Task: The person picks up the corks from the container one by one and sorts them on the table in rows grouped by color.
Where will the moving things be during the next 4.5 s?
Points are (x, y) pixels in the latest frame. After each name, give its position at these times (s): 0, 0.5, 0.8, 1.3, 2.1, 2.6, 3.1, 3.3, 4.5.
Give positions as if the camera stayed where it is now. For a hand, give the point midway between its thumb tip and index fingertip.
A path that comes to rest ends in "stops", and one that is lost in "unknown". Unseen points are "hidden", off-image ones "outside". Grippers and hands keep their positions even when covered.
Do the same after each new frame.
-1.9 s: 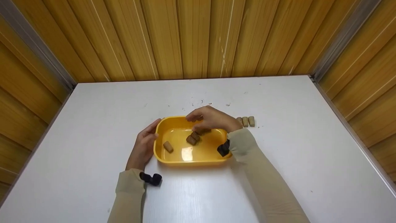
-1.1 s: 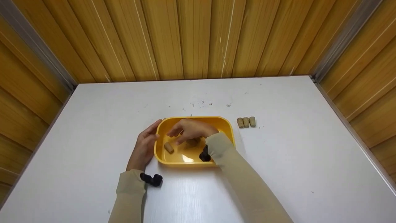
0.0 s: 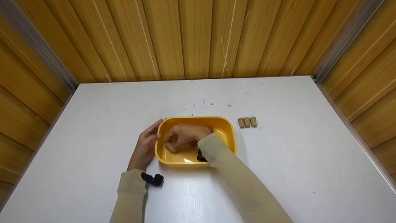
light tan cork: (170, 147) (170, 147) (171, 147) (170, 145) (177, 140) (187, 132) (201, 120) (209, 116) (248, 114)
right hand: (172, 150) (174, 150) (173, 151) (175, 150) (180, 143) (189, 134) (204, 123) (212, 119) (252, 116)

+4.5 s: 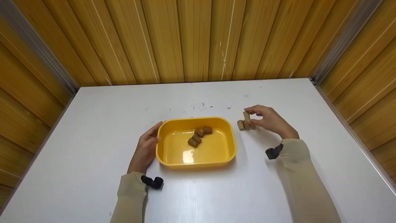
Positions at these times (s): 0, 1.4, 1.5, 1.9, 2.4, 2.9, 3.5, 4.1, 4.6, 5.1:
light tan cork: (247, 116) (259, 125) stops
right hand: (251, 119) (264, 125) (263, 125) (264, 125) (264, 121) (258, 117) (237, 115) (218, 122) (211, 130) (210, 134)

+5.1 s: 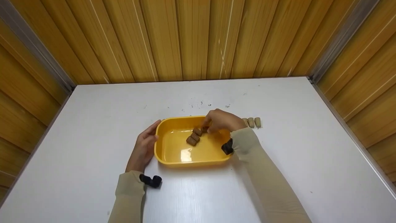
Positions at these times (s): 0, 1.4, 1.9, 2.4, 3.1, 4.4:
dark brown cork: (205, 129) (202, 135) (201, 135) (201, 135) (204, 124) (234, 120)
right hand: (209, 132) (207, 137) (205, 139) (205, 138) (208, 128) (238, 123)

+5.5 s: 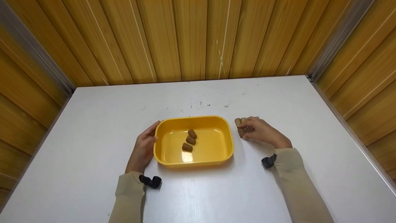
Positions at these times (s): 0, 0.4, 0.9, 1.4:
right hand: (244, 135) (244, 135) (245, 132) (241, 124)

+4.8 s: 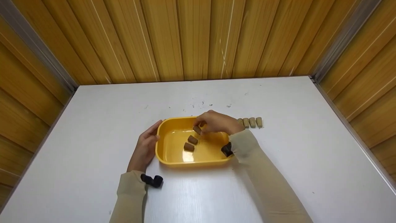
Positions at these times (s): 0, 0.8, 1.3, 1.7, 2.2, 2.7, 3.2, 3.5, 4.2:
dark brown cork: (197, 129) (211, 120) (226, 118) (237, 121) (244, 127) (249, 130) stops
right hand: (201, 133) (214, 123) (229, 121) (241, 124) (249, 129) (253, 133) (253, 135) (253, 134) (248, 126)

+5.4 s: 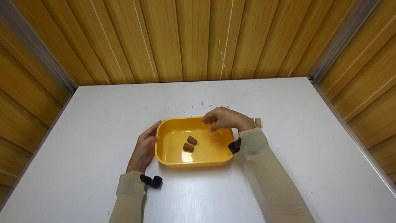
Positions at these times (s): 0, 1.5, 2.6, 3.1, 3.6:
dark brown cork: (192, 141) (192, 141) (203, 131) (215, 123) (230, 123)
right hand: (209, 129) (196, 142) (207, 133) (219, 126) (234, 125)

